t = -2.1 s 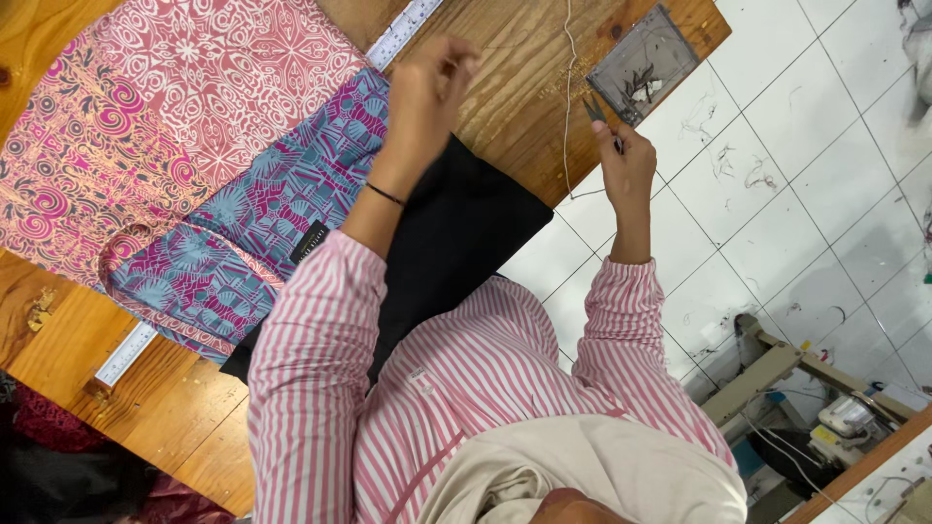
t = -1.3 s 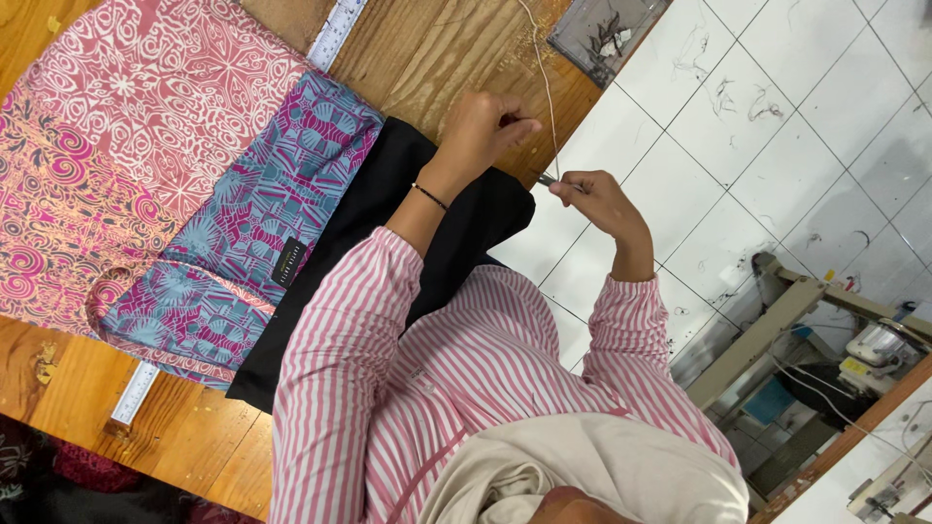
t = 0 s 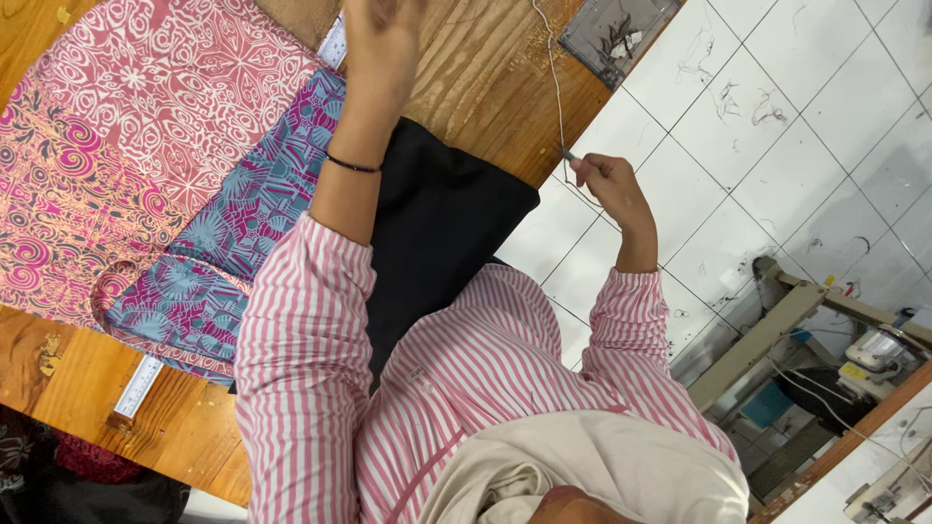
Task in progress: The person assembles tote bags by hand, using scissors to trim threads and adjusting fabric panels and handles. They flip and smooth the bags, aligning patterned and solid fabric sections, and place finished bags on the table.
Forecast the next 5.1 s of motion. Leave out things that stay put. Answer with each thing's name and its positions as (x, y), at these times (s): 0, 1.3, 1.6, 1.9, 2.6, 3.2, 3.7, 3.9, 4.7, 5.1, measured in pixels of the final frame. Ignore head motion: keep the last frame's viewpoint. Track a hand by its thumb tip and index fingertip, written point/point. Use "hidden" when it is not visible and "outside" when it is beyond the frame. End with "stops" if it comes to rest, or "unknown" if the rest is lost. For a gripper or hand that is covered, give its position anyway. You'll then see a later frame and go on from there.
pink and blue patchwork tote bag with black lining: (248, 204) (248, 204) (236, 222) (241, 184) (213, 207) (213, 207) (213, 207) (220, 209) (225, 197) (209, 207)
red and green thread snips: (575, 162) (543, 90) (415, 0) (415, 0) outside (301, 93) (340, 95) (316, 220) (286, 318) (275, 314)
right hand: (573, 161)/(583, 187) (540, 96)/(558, 104) (391, 114)/(385, 102) (315, 116)/(348, 112) outside (364, 48)/(367, 61) (378, 83)/(404, 70) (356, 202)/(372, 180) (334, 296)/(338, 257) (324, 293)/(329, 255)

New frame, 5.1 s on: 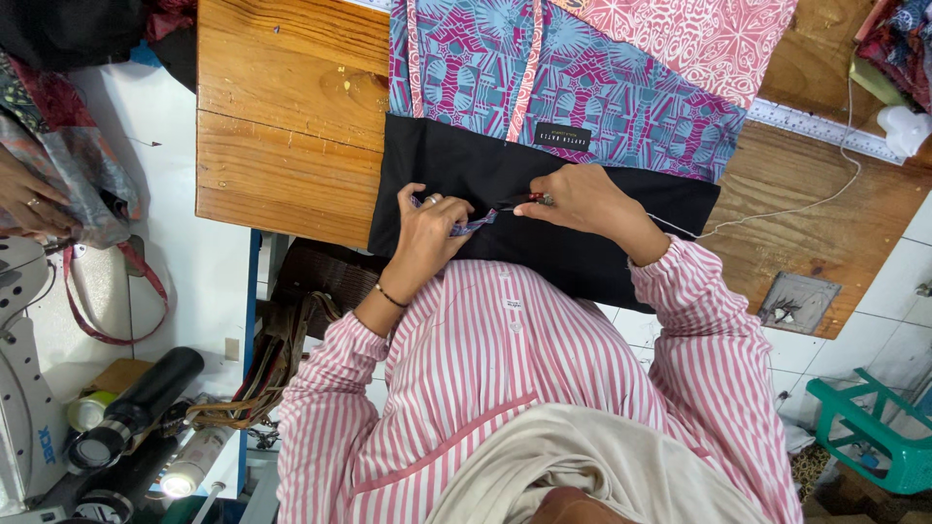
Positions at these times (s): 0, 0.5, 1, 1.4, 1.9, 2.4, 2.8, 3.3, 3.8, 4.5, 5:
pink and blue patchwork tote bag with black lining: (571, 95) (568, 98) (568, 96) (568, 97) (553, 94) (554, 88) (554, 89) (555, 92) (570, 70) (535, 95) (530, 64)
red and green thread snips: (524, 202) (518, 206) (517, 208) (514, 209) (482, 184) (431, 201) (428, 201) (602, 208) (807, 217) stops
left hand: (473, 231)/(463, 227) (476, 233)/(470, 230) (478, 234)/(471, 231) (481, 235)/(475, 231) (413, 216)/(405, 212) (408, 206)/(394, 202) (405, 206)/(392, 198) (386, 98)/(379, 72) outside outside outside
right hand: (518, 217)/(543, 202) (514, 219)/(540, 206) (507, 223)/(529, 209) (506, 222)/(532, 211) (475, 198)/(497, 198) (429, 209)/(450, 206) (437, 200)/(455, 202) unknown

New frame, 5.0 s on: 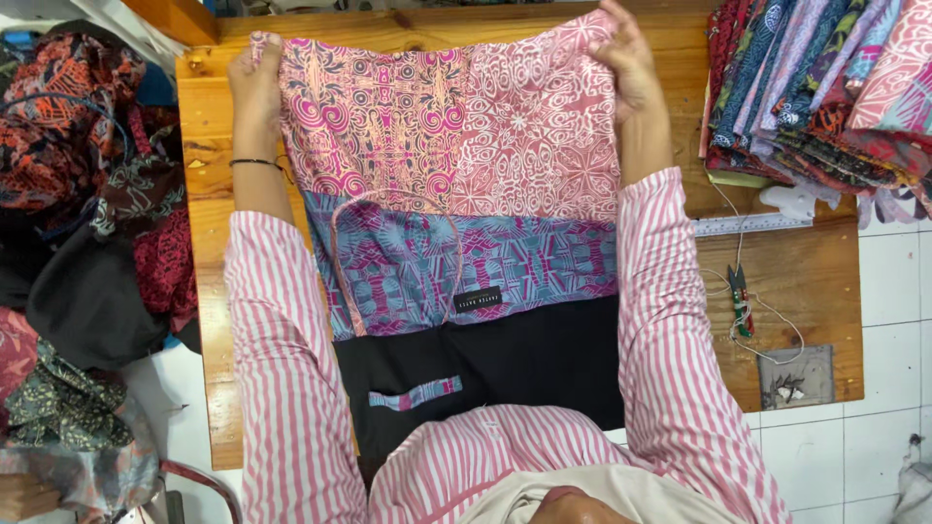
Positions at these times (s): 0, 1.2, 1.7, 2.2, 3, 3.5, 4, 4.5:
pink and blue patchwork tote bag with black lining: (459, 240) (458, 255) (403, 301) (416, 316) (362, 340) (434, 314) (268, 412) outside
left hand: (282, 31)/(289, 45) (402, 235)/(379, 197) (293, 287)/(267, 266) (370, 329)/(355, 332) (342, 323)/(363, 309) (349, 361)/(386, 343) outside/(227, 520) outside
right hand: (586, 51)/(599, 10) (513, 209)/(528, 170) (444, 344)/(443, 319) (572, 294)/(589, 280) (462, 236)/(472, 243) (451, 308)/(445, 288) (226, 310)/(215, 303) outside

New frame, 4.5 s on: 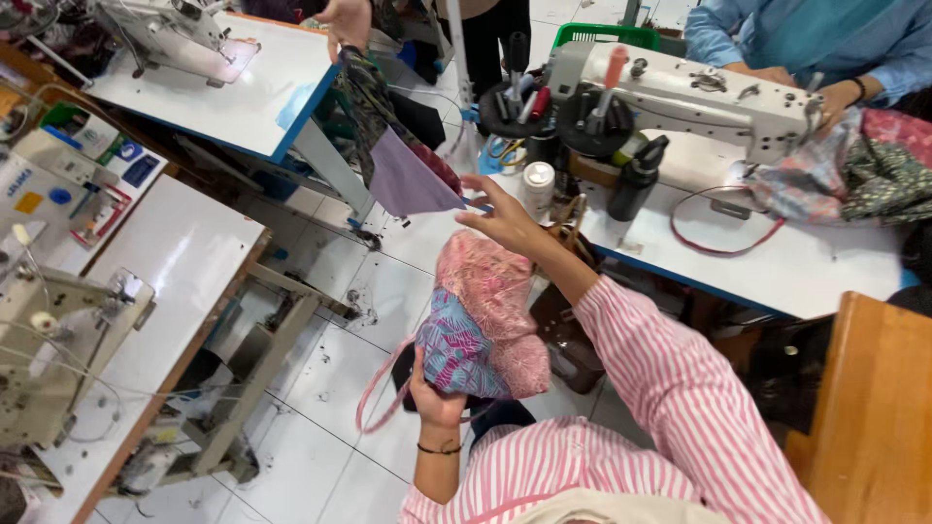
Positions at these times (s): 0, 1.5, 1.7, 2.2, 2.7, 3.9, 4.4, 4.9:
pink and blue patchwork tote bag with black lining: (478, 320) (701, 442) outside outside outside outside outside outside
green, lilac and maroon patchwork tote bag: (390, 146) outside outside outside stops
left hand: (420, 352)/(443, 329) (602, 388)/(643, 399) (784, 475)/(852, 486) outside outside outside (896, 517)/outside outside
right hand: (460, 218)/(465, 176) outside outside outside outside outside outside outside

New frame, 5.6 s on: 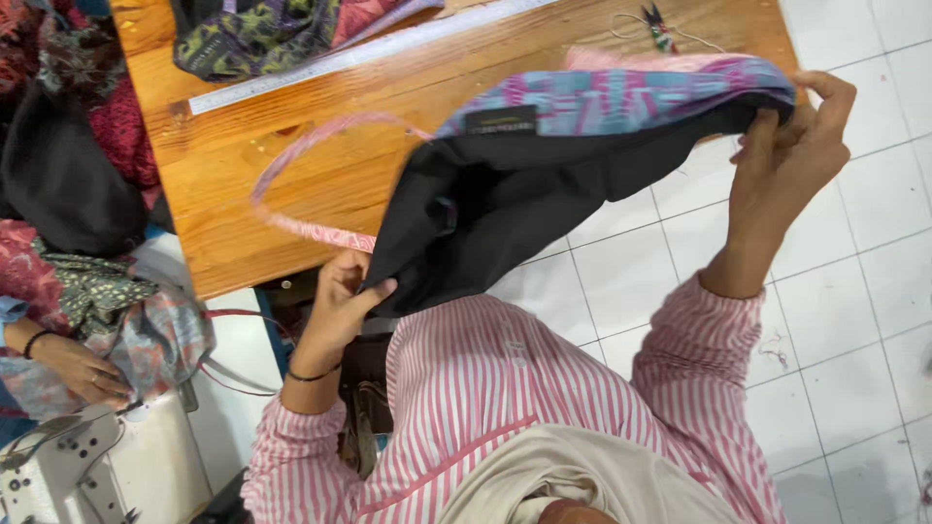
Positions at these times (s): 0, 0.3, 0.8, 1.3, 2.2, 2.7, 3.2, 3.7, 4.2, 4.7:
pink and blue patchwork tote bag with black lining: (561, 167) (668, 308) (752, 262) (764, 341) (455, 189) (427, 167) (421, 156) stops
green, lilac and maroon patchwork tote bag: (284, 32) (284, 32) (284, 32) (284, 32) (284, 32) (284, 32) (284, 32) outside outside outside
left hand: (367, 273)/(354, 249) (405, 264)/(392, 271) (545, 245)/(554, 244) (540, 239)/(570, 213) (279, 184)/(259, 160) (339, 211)/(317, 197) (358, 61)/(314, 10) (295, 170)/(292, 163) (489, 243)/(508, 253) (475, 264)/(485, 263)
right hand: (738, 124)/(739, 111) (880, 286)/(872, 253) (781, 394)/(776, 383) (891, 447)/(886, 425) (637, 64)/(615, 47) (551, 166)/(568, 142) (389, 22)/outside outside (534, 121)/(519, 94) (547, 163)/(531, 143)

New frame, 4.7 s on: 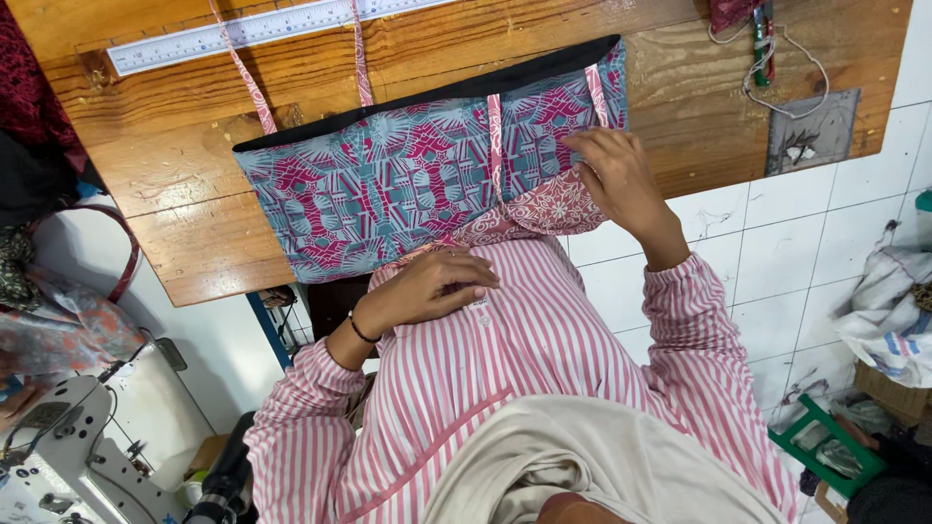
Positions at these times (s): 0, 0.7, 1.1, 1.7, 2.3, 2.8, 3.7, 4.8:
pink and blue patchwork tote bag with black lining: (437, 167) (442, 166) (439, 157) (447, 157) (447, 166) (432, 155) (384, 61) (400, 31)
left hand: (484, 295)/(493, 286) (486, 267)/(491, 258) (484, 252)/(485, 241) (268, 147)/(251, 134) (264, 129)/(248, 143) (242, 88)/(235, 97) (257, 5)/outside (343, 356)/(340, 353)
right hand: (578, 167)/(565, 141) (602, 153)/(619, 138) (668, 50)/(599, 67) (616, 41)/(600, 29) (639, 47)/(636, 58) (622, 12)/(613, 17) outside (541, 82)/(555, 48)

